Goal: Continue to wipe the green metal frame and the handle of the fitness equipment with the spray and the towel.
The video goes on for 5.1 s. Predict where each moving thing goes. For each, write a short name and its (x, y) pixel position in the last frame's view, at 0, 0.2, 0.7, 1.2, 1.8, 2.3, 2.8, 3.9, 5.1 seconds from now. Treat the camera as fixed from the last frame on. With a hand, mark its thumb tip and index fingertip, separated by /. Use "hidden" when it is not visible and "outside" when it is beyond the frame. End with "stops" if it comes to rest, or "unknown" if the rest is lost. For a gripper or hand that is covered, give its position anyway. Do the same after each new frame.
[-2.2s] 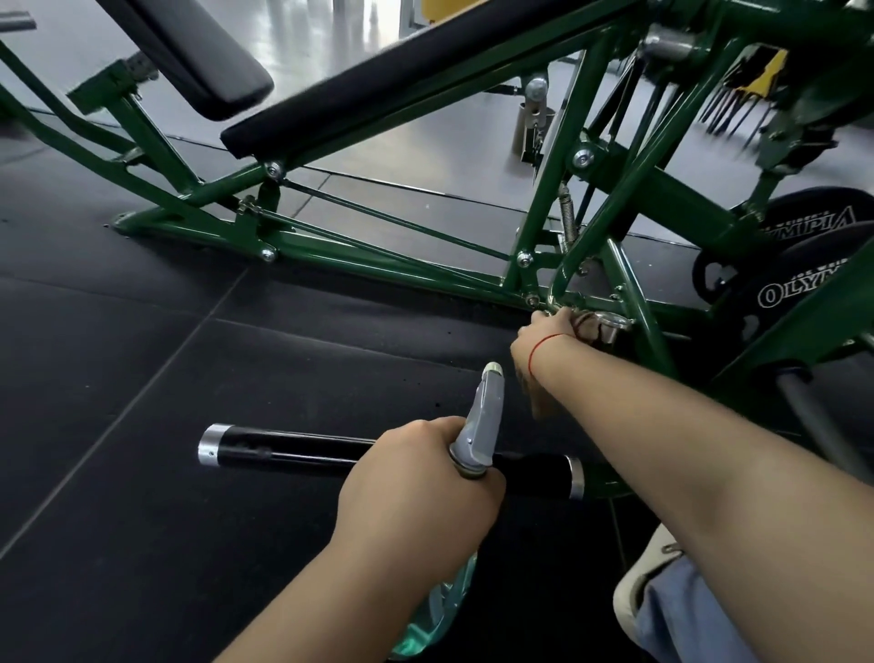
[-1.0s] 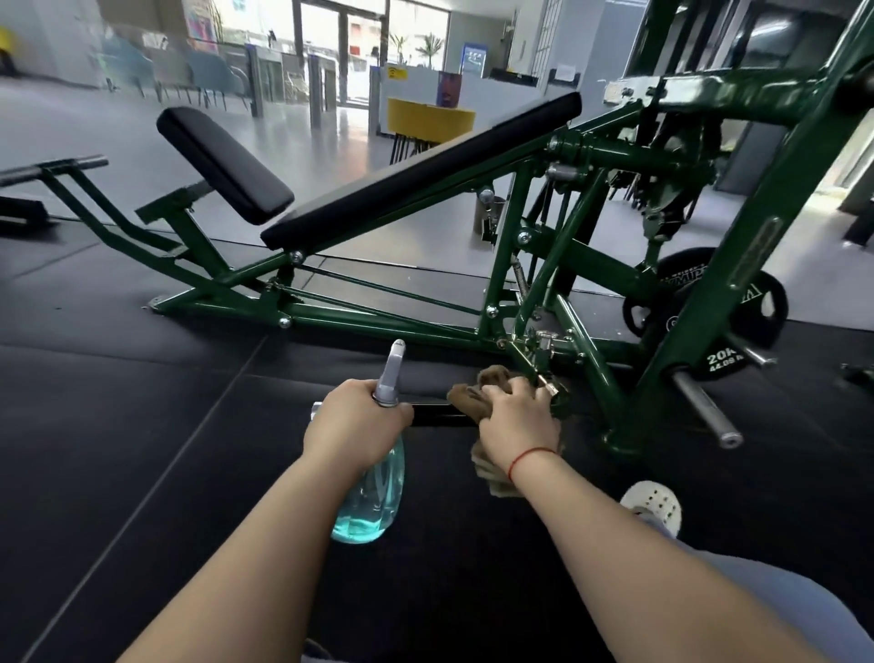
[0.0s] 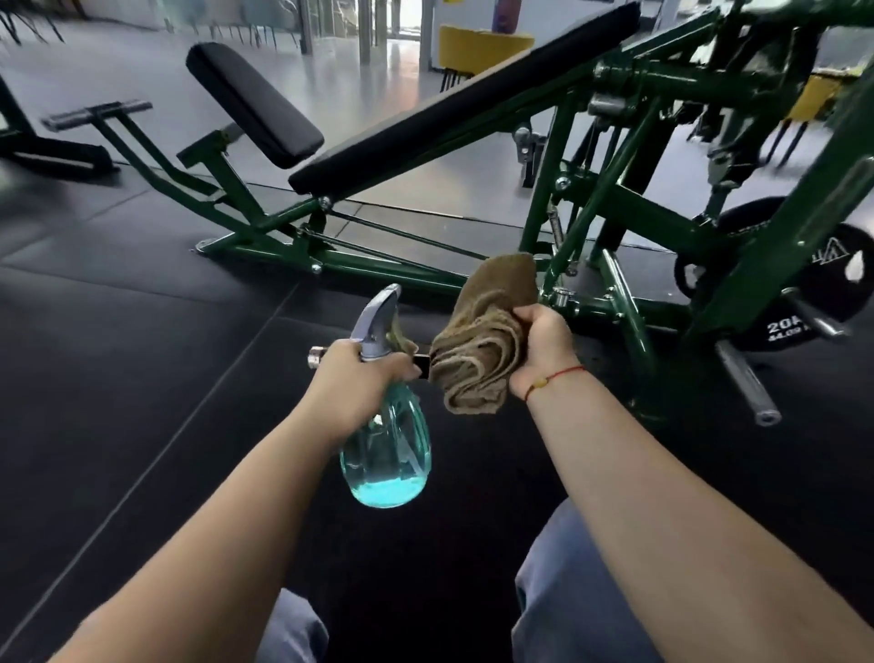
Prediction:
teal spray bottle with grey trigger: (384, 417) (387, 389) (394, 342) (278, 150) outside outside outside (440, 5) (502, 246)
brown towel: (483, 335) (457, 318) (461, 307) (393, 209) (391, 45) outside outside (503, 83) (566, 249)
left hand: (423, 374)/(416, 368) (420, 353)/(409, 361) (423, 310)/(399, 343) (317, 113)/(317, 172) outside outside outside (467, 17)/(464, 2) (518, 256)/(517, 247)
right hand: (506, 313)/(489, 308) (474, 300)/(456, 299) (477, 284)/(457, 291) (386, 180)/(390, 212) (397, 10)/(388, 61) outside outside (537, 45)/(524, 112) (582, 233)/(606, 248)

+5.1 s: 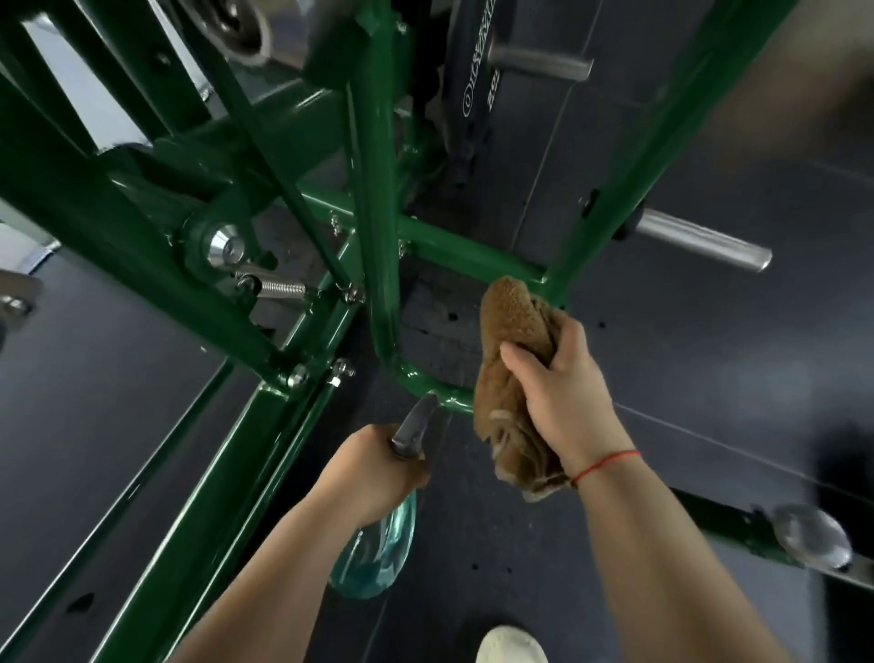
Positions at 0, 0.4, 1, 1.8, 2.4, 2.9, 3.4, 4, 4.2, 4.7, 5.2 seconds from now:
teal spray bottle with grey trigger: (386, 509) (354, 485) (353, 446) (320, 438) (323, 444) (337, 445) (336, 445) (314, 442) (317, 446) (300, 452) (346, 455)
brown towel: (515, 390) (484, 418) (424, 384) (399, 308) (403, 350) (449, 415) (469, 429) (418, 392) (469, 409) (410, 381) (468, 448)
left hand: (419, 470)/(411, 474) (382, 448)/(360, 448) (368, 405)/(360, 410) (333, 408)/(325, 409) (338, 411)/(335, 407) (353, 413)/(353, 403) (353, 411)/(352, 401) (328, 403)/(325, 402) (333, 406)/(331, 403) (316, 411)/(312, 405) (363, 422)/(364, 414)
right hand: (501, 340)/(537, 306) (464, 370)/(474, 361) (421, 343)/(424, 336) (362, 326)/(437, 275) (409, 314)/(381, 299) (418, 373)/(430, 361) (443, 373)/(466, 366) (408, 413)/(384, 403) (402, 428)/(404, 418) (404, 425)/(377, 409) (475, 429)/(459, 444)

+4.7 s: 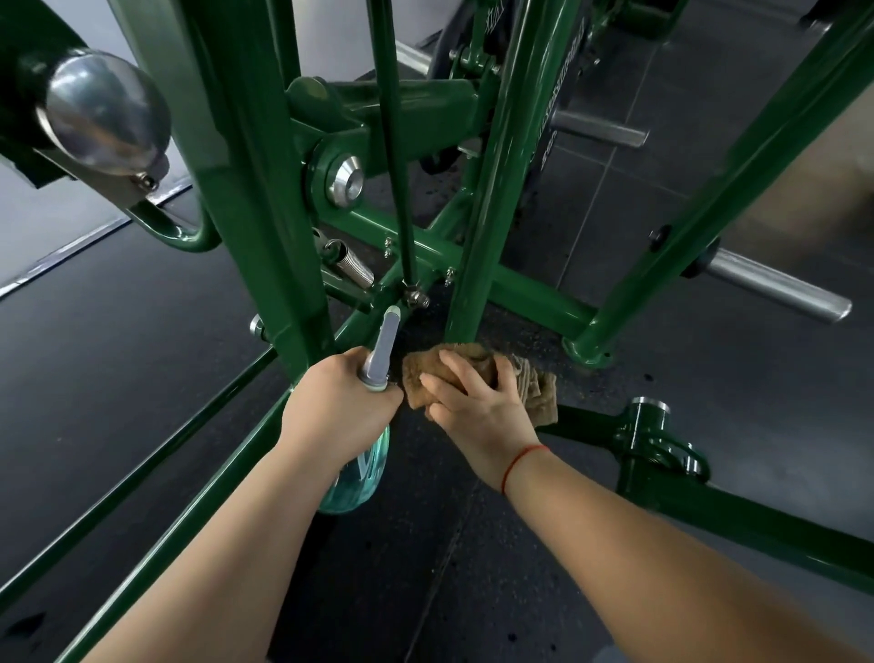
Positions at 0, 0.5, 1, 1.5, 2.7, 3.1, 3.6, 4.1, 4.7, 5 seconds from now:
teal spray bottle with grey trigger: (363, 431) (414, 442) (438, 433) (463, 335) (409, 382) (404, 375) (357, 403) (346, 458) (295, 555) (308, 583)
brown towel: (478, 380) (553, 453) (631, 385) (606, 224) (535, 200) (540, 180) (484, 184) (441, 270) (453, 288) (445, 352)
left hand: (388, 386)/(382, 380) (439, 405)/(439, 398) (465, 398)/(453, 396) (496, 290)/(489, 286) (429, 333)/(434, 319) (425, 328)/(419, 325) (377, 354)/(374, 350) (364, 411)/(353, 413) (329, 505)/(316, 491) (335, 535)/(327, 523)
right hand: (467, 428)/(436, 409) (563, 430)/(541, 448) (620, 359)/(586, 356) (624, 204)/(630, 164) (538, 163)/(514, 132) (547, 149)/(579, 110) (465, 229)/(444, 219) (447, 291)/(411, 277) (434, 325)/(400, 292) (418, 386)/(383, 354)

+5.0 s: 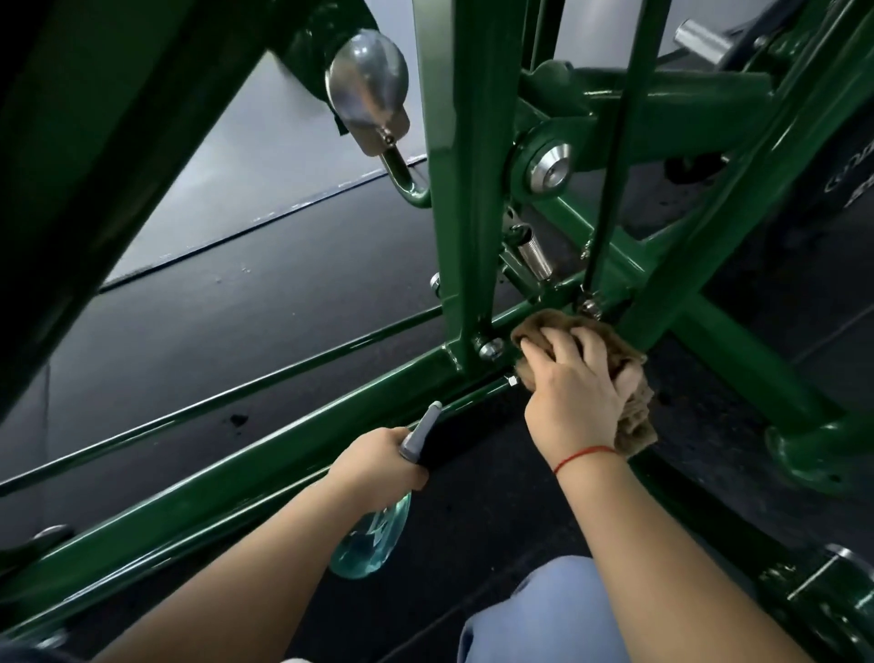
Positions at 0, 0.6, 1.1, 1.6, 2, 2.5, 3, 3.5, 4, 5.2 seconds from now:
teal spray bottle with grey trigger: (384, 499) (373, 537) (339, 550) (335, 549) (314, 545) (305, 547) (308, 554) (304, 537) (245, 554) outside
brown towel: (590, 369) (502, 445) (454, 421) (478, 413) (409, 388) (376, 380) (411, 364) (411, 364) (348, 399) (161, 520)
left hand: (419, 477)/(417, 463) (402, 502)/(393, 501) (366, 504)/(356, 504) (361, 507)/(347, 499) (339, 503)/(331, 480) (331, 510)/(330, 500) (333, 510)/(331, 497) (331, 504)/(338, 464) (272, 521)/(277, 507) outside
right hand: (547, 390)/(526, 344) (496, 419)/(489, 400) (443, 442)/(449, 385) (486, 432)/(464, 382) (417, 380)/(401, 355) (379, 420)/(361, 379) (418, 392)/(398, 354) (419, 394)/(403, 353) (364, 430)/(331, 396) (157, 531)/(140, 491)

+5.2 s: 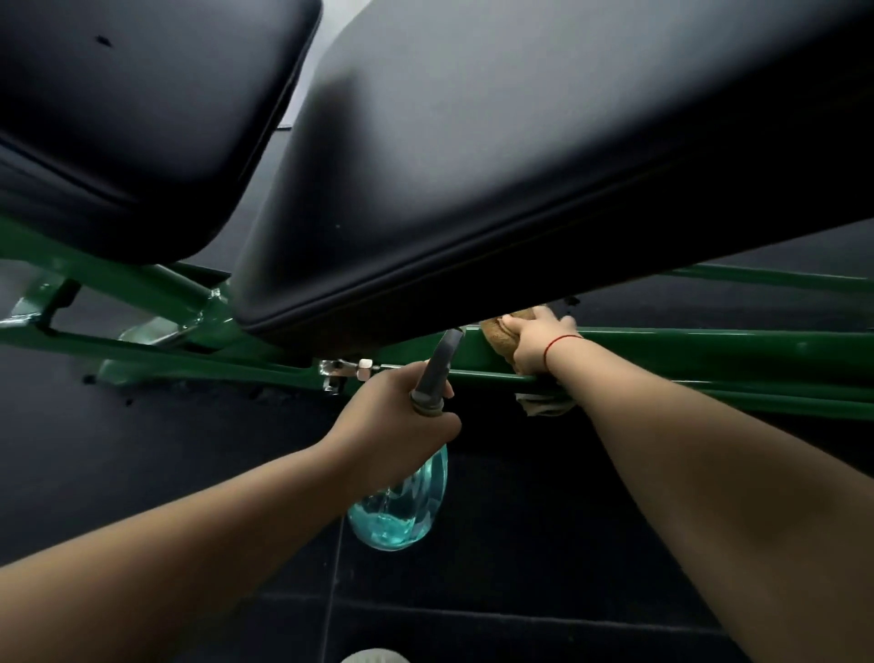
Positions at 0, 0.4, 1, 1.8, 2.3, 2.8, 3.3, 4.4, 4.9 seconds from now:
teal spray bottle with grey trigger: (408, 458) (405, 470) (419, 501) (452, 533) (445, 538) (415, 541) (441, 532) (495, 504) (554, 475)
brown towel: (519, 353) (496, 354) (467, 374) (649, 382) (457, 382) (479, 394) (407, 370) (510, 369) (649, 380)
left hand: (448, 422)/(453, 400) (448, 436)/(448, 406) (441, 453)/(433, 447) (473, 485)/(471, 483) (462, 487)/(458, 478) (429, 485)/(424, 464) (452, 476)/(447, 477) (516, 451)/(533, 454) (599, 426)/(581, 440)
right hand: (521, 360)/(503, 315) (486, 369)/(462, 370) (439, 350)/(406, 313) (635, 413)/(635, 352) (452, 413)/(427, 331) (444, 398)/(454, 351) (400, 388)/(392, 337) (501, 390)/(495, 340) (646, 409)/(634, 356)

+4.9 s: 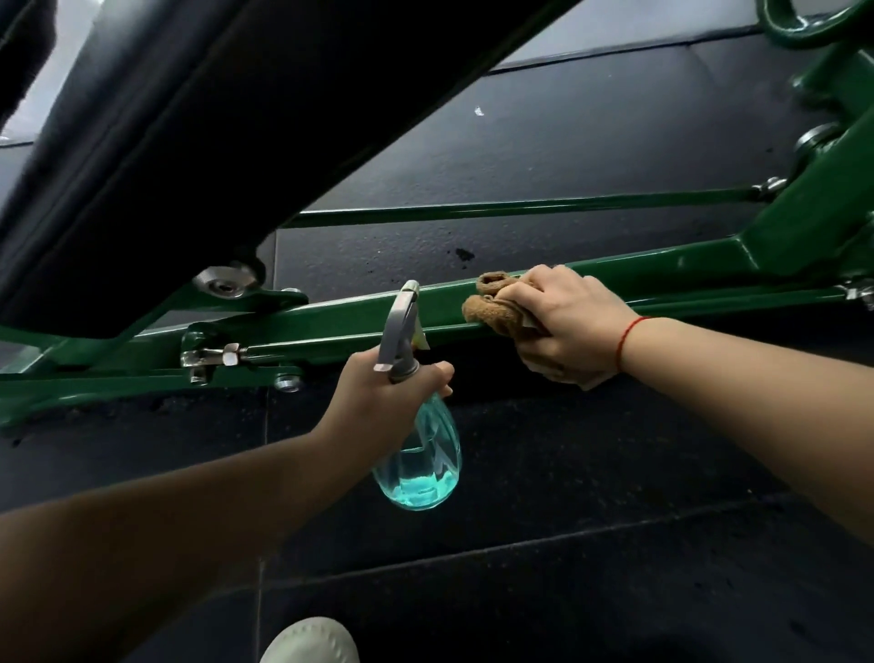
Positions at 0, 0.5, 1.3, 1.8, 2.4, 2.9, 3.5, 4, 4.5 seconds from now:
teal spray bottle with grey trigger: (412, 417) (524, 353) (552, 353) (570, 359) (578, 345) (555, 343) (547, 361) (480, 357) (431, 378)
brown towel: (512, 314) (550, 307) (645, 302) (664, 294) (732, 284) (680, 291) (720, 289) (684, 285) (611, 305)
left hand: (446, 362)/(436, 379) (563, 328)/(544, 331) (583, 327)/(583, 309) (600, 332)/(602, 317) (635, 325)/(616, 316) (602, 310)/(578, 321) (589, 333)/(584, 327) (528, 326)/(523, 322) (484, 345)/(474, 340)
right hand: (513, 342)/(498, 295) (546, 330)/(531, 285) (649, 321)/(639, 280) (671, 336)/(673, 281) (736, 318)/(732, 273) (692, 344)/(692, 285) (700, 325)/(718, 279) (697, 286)/(691, 244) (604, 319)/(613, 284)

